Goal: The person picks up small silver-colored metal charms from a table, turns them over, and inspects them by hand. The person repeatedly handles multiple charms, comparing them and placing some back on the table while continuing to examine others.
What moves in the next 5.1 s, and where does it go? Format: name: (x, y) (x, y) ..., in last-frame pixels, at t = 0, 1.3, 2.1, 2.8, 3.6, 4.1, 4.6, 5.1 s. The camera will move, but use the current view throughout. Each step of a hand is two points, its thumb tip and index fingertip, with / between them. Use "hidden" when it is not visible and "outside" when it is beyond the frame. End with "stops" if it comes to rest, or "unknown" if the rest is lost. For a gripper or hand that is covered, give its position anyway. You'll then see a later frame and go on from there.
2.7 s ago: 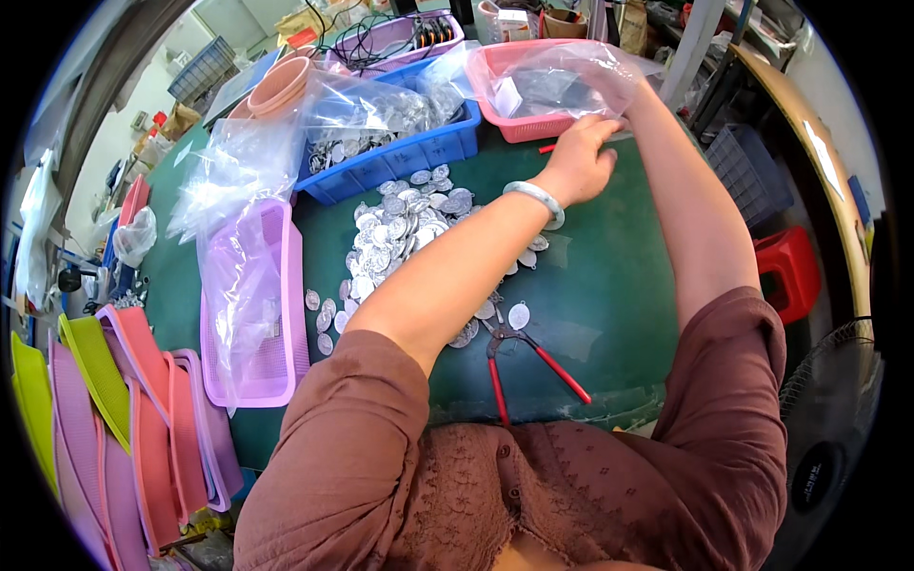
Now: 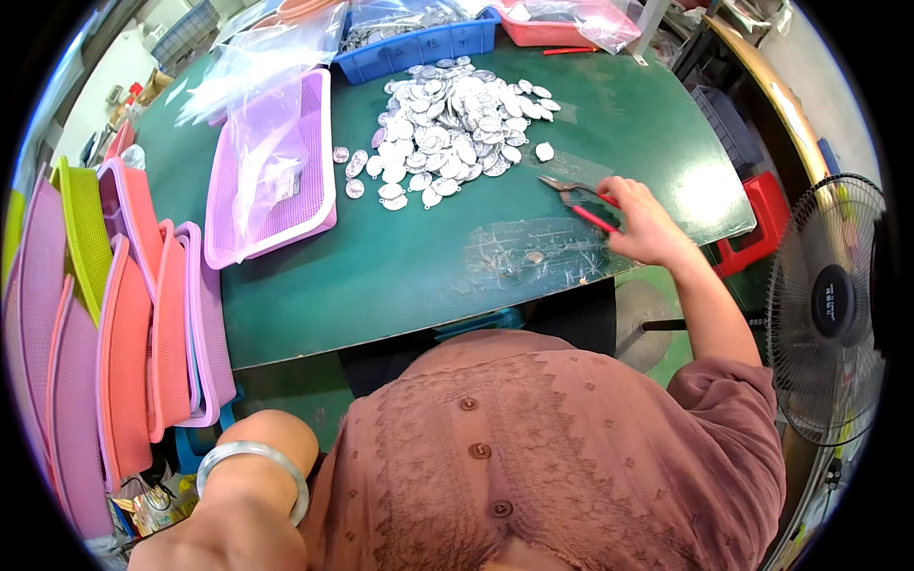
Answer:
red-handled pliers: (583, 200) (626, 186) stops
right hand: (618, 232)/(602, 192) (485, 196)/(465, 167) (360, 192)/(349, 158) (429, 235)/(414, 222) (408, 225)/(399, 205) (388, 224)/(392, 216) (413, 220)/(406, 215) (414, 223)/(409, 219)

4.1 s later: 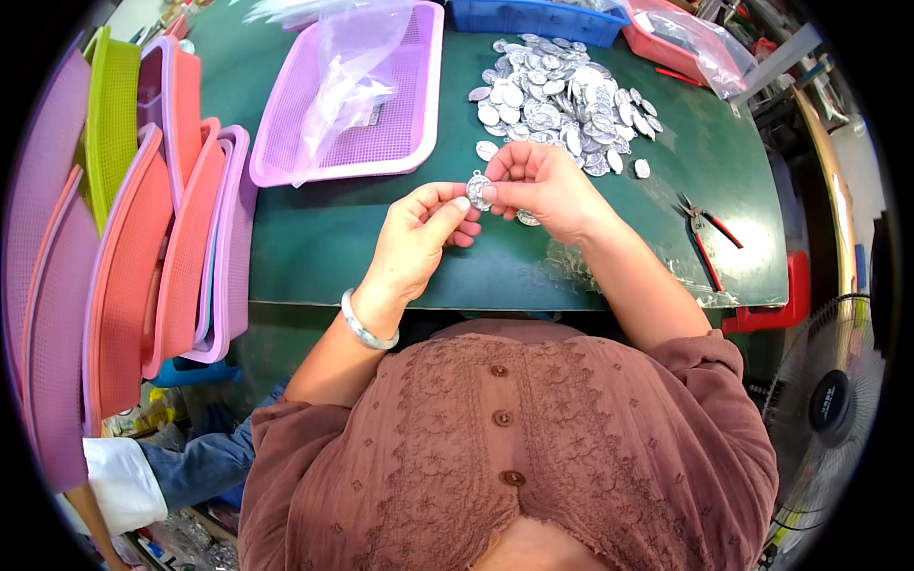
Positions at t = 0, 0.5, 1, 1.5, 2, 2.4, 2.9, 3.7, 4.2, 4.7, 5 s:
oval silver charm: (478, 191) (500, 198) (499, 202) (497, 196) (483, 208) (474, 210) (441, 231) (471, 220) stops
oval silver charm: hidden hidden hidden hidden hidden hidden (518, 192) (502, 220) stops
left hand: (462, 200)/(470, 192) (485, 196)/(496, 199) (482, 198)/(494, 202) (480, 196)/(500, 198) (458, 191)/(498, 193) (453, 196)/(487, 201) (440, 219)/(458, 216) (480, 218)/(488, 209) (491, 223)/(489, 202) (487, 229)/(496, 204) (483, 235)/(497, 206)
right hand: (486, 189)/(490, 182) (520, 195)/(510, 187) (518, 199)/(511, 192) (508, 207)/(503, 195) (524, 208)/(513, 195) (526, 205)/(518, 191) (524, 206)/(518, 173) (525, 210)/(507, 189) (523, 211)/(513, 177) stops

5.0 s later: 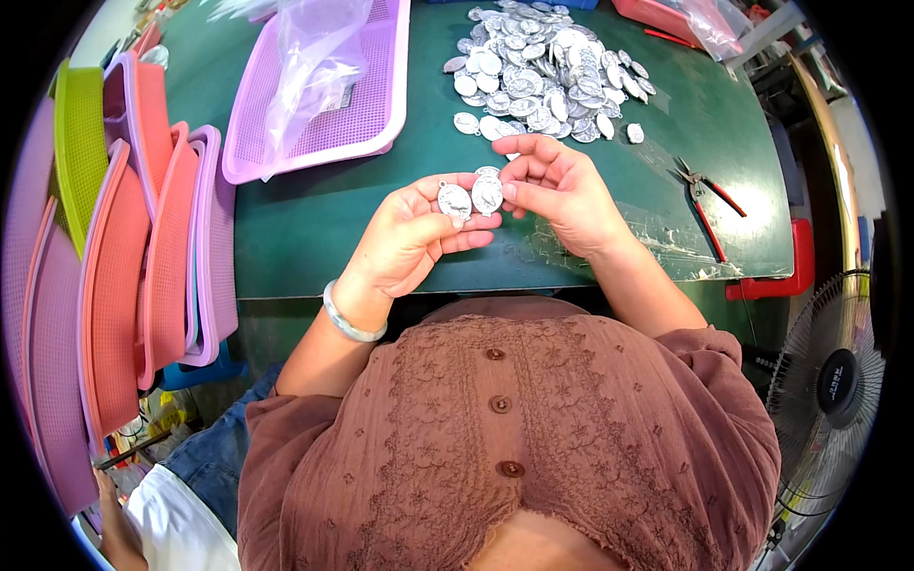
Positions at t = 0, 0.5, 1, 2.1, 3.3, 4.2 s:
left hand: (464, 214)/(480, 181) (456, 220)/(478, 183) (449, 218)/(476, 187) (449, 215)/(477, 186) (445, 219)/(475, 187) (441, 217)/(469, 191)
right hand: (508, 187)/(497, 148) (505, 186)/(496, 150) (508, 186)/(497, 151) (505, 184)/(495, 151) (500, 188)/(489, 154) (490, 192)/(479, 159)

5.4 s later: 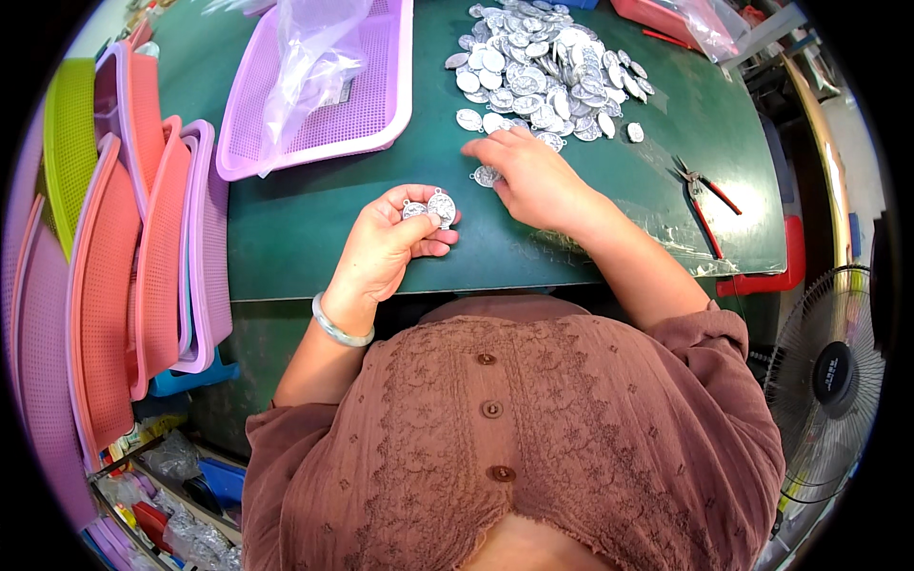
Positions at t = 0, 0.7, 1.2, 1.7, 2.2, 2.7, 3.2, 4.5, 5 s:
oval silver charm: (414, 213) (410, 217) (437, 254) (437, 254) (437, 254) (408, 233) hidden hidden hidden
oval silver charm: (486, 176) (482, 206) (492, 218) (492, 211) (503, 209) (507, 202) (455, 203) (430, 196) (424, 209)
left hand: (438, 213)/(439, 199) (440, 215)/(439, 213) (429, 205)/(432, 199) (433, 201)/(435, 200) (446, 209)/(444, 189) (425, 237)/(422, 202) (458, 200)/(457, 197) (441, 196)/(445, 176) (445, 211)/(439, 182)
right hand: (504, 177)/(475, 151) (486, 208)/(484, 197) (497, 212)/(490, 193) (503, 209)/(493, 185) (517, 207)/(507, 183) (520, 200)/(511, 178) (528, 117)/(518, 92) (485, 206)/(478, 165) (479, 211)/(472, 157)

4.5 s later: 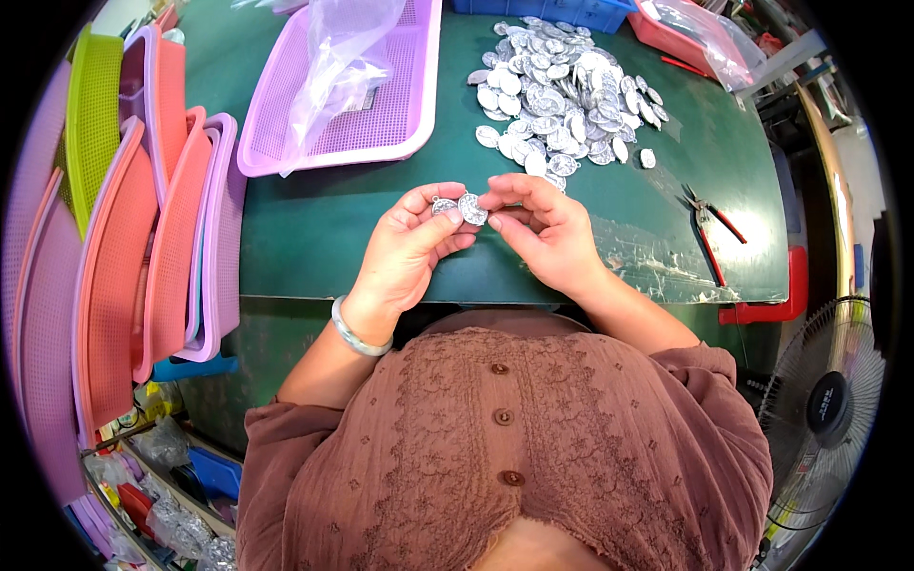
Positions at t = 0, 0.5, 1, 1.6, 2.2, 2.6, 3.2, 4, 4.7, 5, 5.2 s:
oval silver charm: (444, 208) (437, 221) (433, 233) (434, 243) (435, 247) (431, 249) (411, 261) (365, 278) (356, 283) (351, 269) (365, 257)
oval silver charm: (473, 210) (469, 223) (467, 233) (466, 237) (467, 235) (463, 238) (442, 248) (391, 269) (381, 268) (375, 259) (384, 253)
left hand: (454, 209)/(459, 190) (458, 224)/(454, 195) (453, 238)/(450, 209) (457, 254)/(454, 222) (450, 259)/(457, 223) (445, 261)/(452, 226) (424, 272)/(431, 237) (347, 274)/(379, 250) (341, 272)/(370, 255) (356, 262)/(369, 248) (370, 249)/(380, 238)
right hand: (496, 222)/(493, 182) (491, 227)/(488, 174) (485, 236)/(480, 182) (483, 238)/(480, 184) (485, 238)/(480, 188) (481, 242)/(476, 190) (460, 251)/(459, 200) (405, 276)/(405, 225) (396, 269)/(393, 223) (390, 261)/(385, 216) (401, 260)/(388, 212)

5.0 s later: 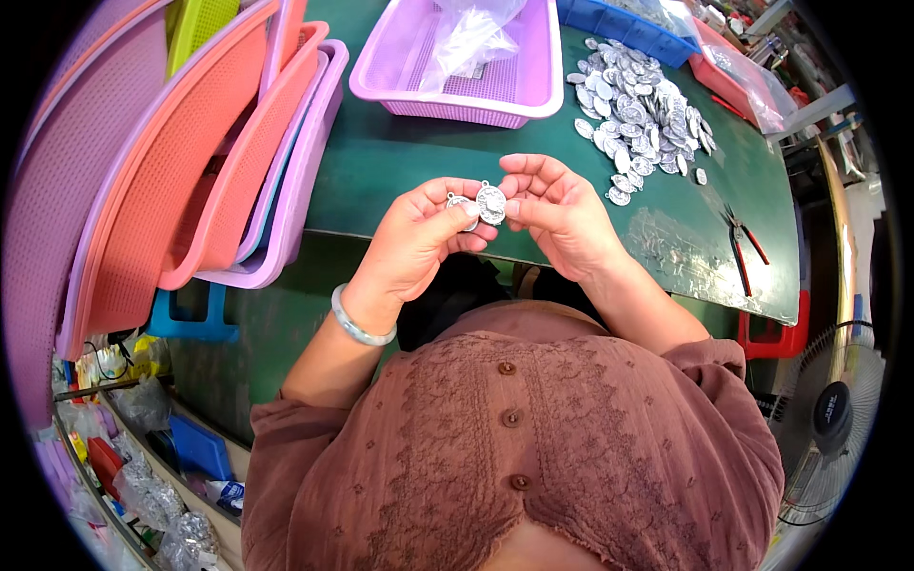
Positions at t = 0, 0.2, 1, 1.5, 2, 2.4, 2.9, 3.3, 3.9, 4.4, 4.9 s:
oval silver charm: (461, 210) (476, 201) hidden hidden hidden (498, 224) (498, 223) (504, 215) (489, 210) stops
oval silver charm: (490, 204) (500, 199) (487, 193) (479, 192) (502, 198) (510, 195) (513, 192) (527, 182) (540, 172) (526, 189) (521, 191)
left hand: (471, 203)/(484, 193) (484, 194)/(494, 186) (488, 185)/(505, 186) (485, 187)/(497, 187) (491, 184)/(517, 178) (481, 180)/(526, 191) (476, 184)/(527, 191) (491, 183)/(531, 181) (489, 188)/(503, 188) (460, 166)/(505, 175) (459, 176)/(501, 177)
right hand: (511, 205)/(505, 167) (522, 206)/(513, 161) (547, 207)/(531, 161) (530, 216)/(524, 160) (516, 210)/(514, 153) (518, 214)/(521, 151) (522, 212)/(528, 153) (535, 205)/(544, 146) (554, 184)/(547, 149) (533, 210)/(538, 159) (526, 212)/(533, 161)

